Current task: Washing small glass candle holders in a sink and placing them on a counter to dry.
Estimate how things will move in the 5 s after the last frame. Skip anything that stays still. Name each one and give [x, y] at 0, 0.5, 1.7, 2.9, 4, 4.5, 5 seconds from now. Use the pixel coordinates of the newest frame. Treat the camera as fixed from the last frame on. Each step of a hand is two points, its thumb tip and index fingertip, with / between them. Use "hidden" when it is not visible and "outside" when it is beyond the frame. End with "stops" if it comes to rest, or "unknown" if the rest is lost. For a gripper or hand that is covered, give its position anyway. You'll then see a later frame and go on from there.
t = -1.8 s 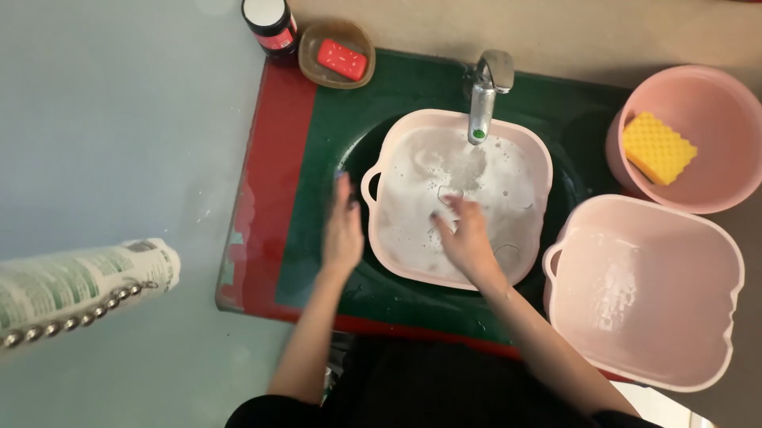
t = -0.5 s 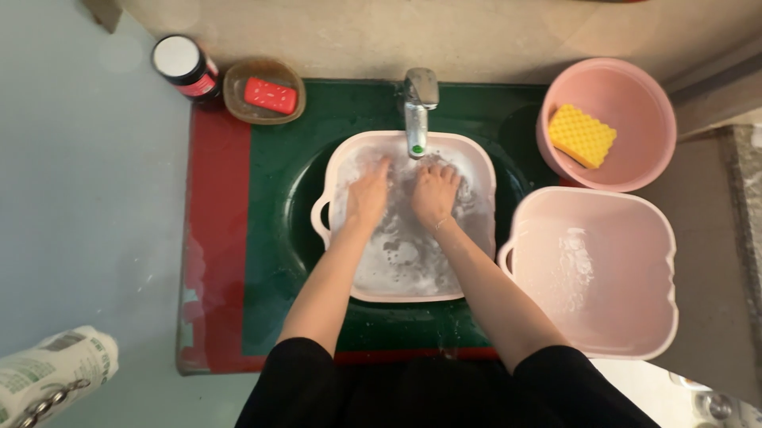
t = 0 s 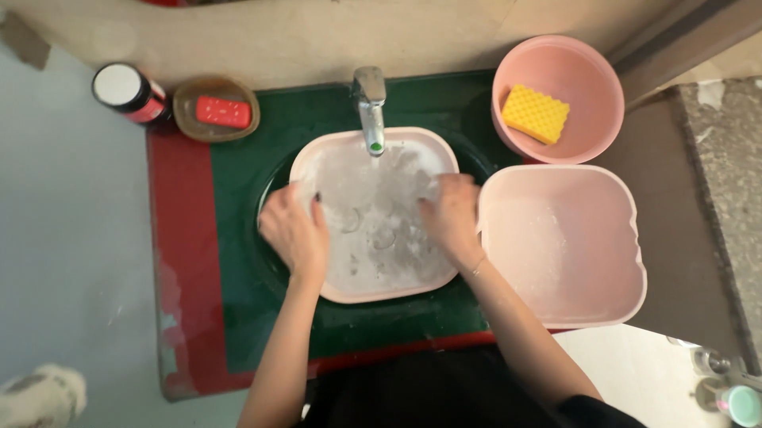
large pink square basin: [379, 215] [375, 212] [288, 284] [211, 286] [212, 307] stops
small pink square basin: [561, 246] [561, 246] [561, 246] [561, 246] [407, 216] [381, 208] [409, 207]
left hand: [314, 204]/[295, 184] [288, 207]/[284, 211] [166, 333]/[177, 337] outside/[185, 416] [229, 405]/[165, 413] [274, 374]/[228, 368] [351, 331]/[298, 314]
right hand: [420, 204]/[428, 175] [443, 184]/[450, 185] [357, 218]/[364, 217] [165, 207]/[161, 196] [471, 219]/[475, 200] [428, 206]/[429, 200] [459, 203]/[457, 194]

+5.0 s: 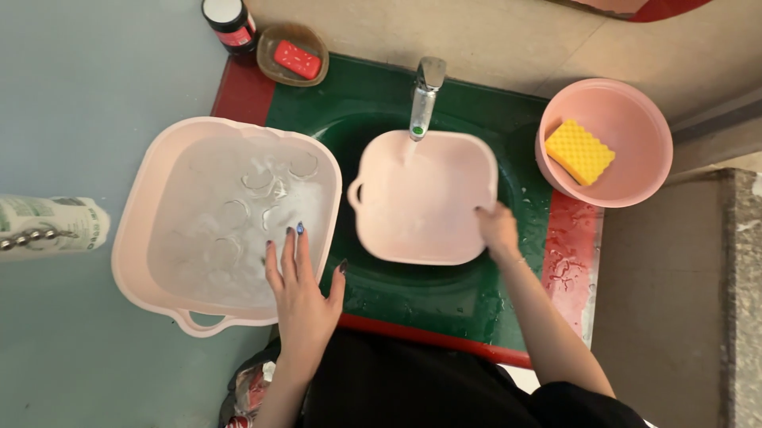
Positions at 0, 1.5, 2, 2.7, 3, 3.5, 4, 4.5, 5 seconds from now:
small pink square basin: [426, 197] [415, 202] [434, 220] [469, 194] [462, 201] [461, 218] [399, 194] stops
small glass candle holder: hidden hidden hidden hidden hidden [305, 180] [305, 180] [298, 169] [366, 167]
left hand: [339, 269]/[299, 233] [385, 243]/[377, 227] [409, 248]/[389, 228] [531, 316]/[551, 293] [331, 283]/[340, 259] [240, 277]/[248, 260] [265, 293]/[256, 273] [260, 228]/[252, 210] [263, 204]/[258, 190]
right hand: [474, 209]/[475, 202] [372, 212]/[368, 183] [452, 226]/[454, 224] [483, 232]/[477, 226] [528, 222]/[525, 198] [533, 195]/[538, 178] [460, 171]/[458, 146] [314, 191]/[310, 174] [371, 154]/[360, 160]

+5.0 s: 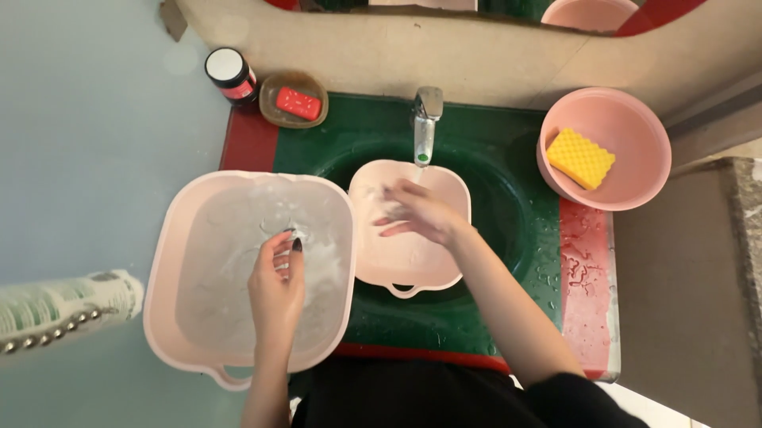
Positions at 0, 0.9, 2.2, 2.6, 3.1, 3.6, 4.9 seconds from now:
small glass candle holder: [391, 202] [412, 183] [422, 217] [572, 234] [574, 240] stops
small glass candle holder: hidden [298, 230] [309, 225] [275, 233] [331, 234] [409, 212] [427, 184]
left hand: [297, 248]/[290, 235] [403, 197]/[392, 192] [335, 222]/[322, 204] [277, 239]/[277, 225] [353, 232]/[337, 216] [429, 222]/[398, 197] [412, 183]/[400, 174]
right hand: [389, 186]/[377, 193] [420, 176]/[411, 184] [421, 195]/[409, 211] [554, 236]/[585, 223] [487, 238]/[490, 220] [413, 191]/[407, 184] [417, 188]/[439, 159]

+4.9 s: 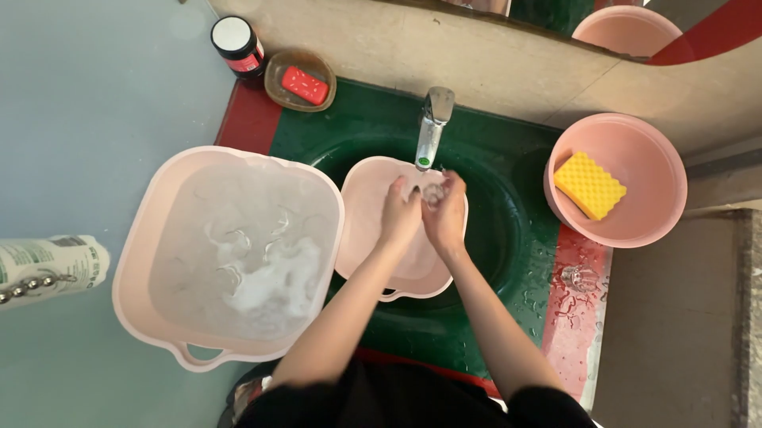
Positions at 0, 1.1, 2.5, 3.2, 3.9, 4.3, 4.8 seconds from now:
small glass candle holder: [432, 193] [571, 306] stops
small glass candle holder: hidden [376, 230] [412, 182] [391, 223] [581, 351] [574, 339] [574, 339]
small glass candle holder: hidden hidden hidden hidden [350, 227] [411, 190] [410, 180]
left hand: [415, 192]/[405, 179] [407, 234]/[388, 224] [395, 168]/[401, 172] [289, 254]/[266, 234] [364, 211]/[356, 210] [437, 197]/[420, 185] [437, 181]/[412, 162]
right hand: [419, 198]/[447, 172] [525, 296]/[563, 281] [418, 178]/[410, 175] [403, 214]/[383, 222] [568, 342]/[606, 355] [587, 351]/[644, 353] [527, 296]/[535, 282]

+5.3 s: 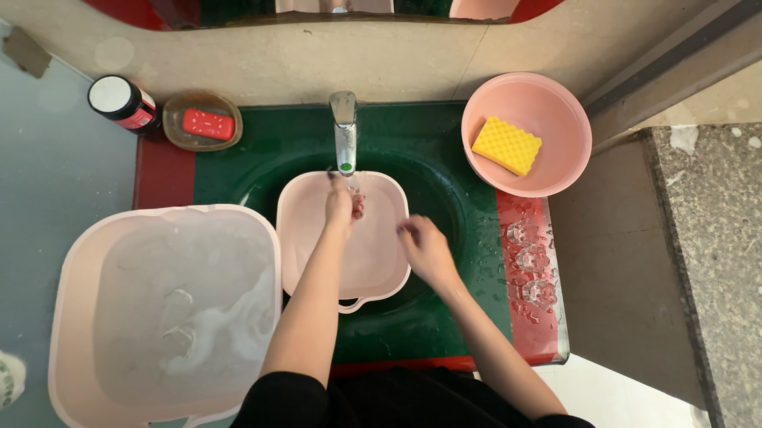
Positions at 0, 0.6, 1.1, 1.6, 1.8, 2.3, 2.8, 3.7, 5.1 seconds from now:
small glass candle holder: [351, 190] [425, 210] [506, 263] [507, 277] stops
small glass candle holder: hidden hidden [179, 317] [178, 302] [296, 249] [347, 188] [337, 184] [395, 240] [557, 237]
left hand: [338, 175]/[356, 193] [293, 234]/[278, 208] [204, 331]/[155, 309] [203, 302]/[172, 308] [316, 266]/[288, 224] [244, 253]/[222, 223] [215, 252]/[201, 229] [261, 270]/[253, 235] [373, 264]/[355, 242]
right hand: [401, 231]/[401, 225] [430, 226]/[430, 219] [506, 277]/[512, 265] [415, 275]/[413, 258] [327, 247]/[310, 226] [356, 175]/[345, 176] [342, 169]/[338, 168] [395, 234]/[393, 225] [383, 234]/[380, 222]

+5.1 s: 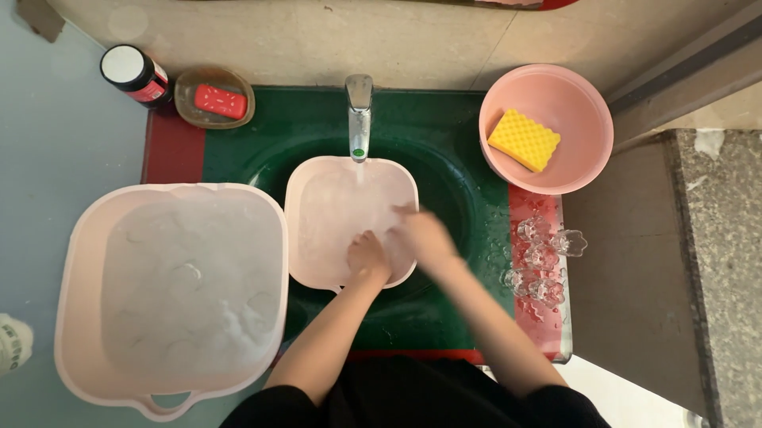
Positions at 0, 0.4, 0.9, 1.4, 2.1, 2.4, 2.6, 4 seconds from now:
small glass candle holder: [363, 241] [347, 236] [349, 232] [357, 230] [361, 241] [362, 232] [374, 234] [544, 319]
left hand: [381, 261]/[364, 237] [366, 249]/[347, 231] [364, 245]/[352, 221] [368, 231]/[356, 225] [341, 232]/[355, 235] [348, 224]/[355, 232] [351, 215]/[349, 221] [189, 280]/[178, 272]
right hand: [395, 232]/[393, 220] [471, 266]/[474, 280] [490, 357]/[492, 361] [361, 170]/[352, 135] [354, 233]/[355, 240] [363, 217]/[358, 227] [377, 223]/[374, 231] [254, 307]/[252, 296]

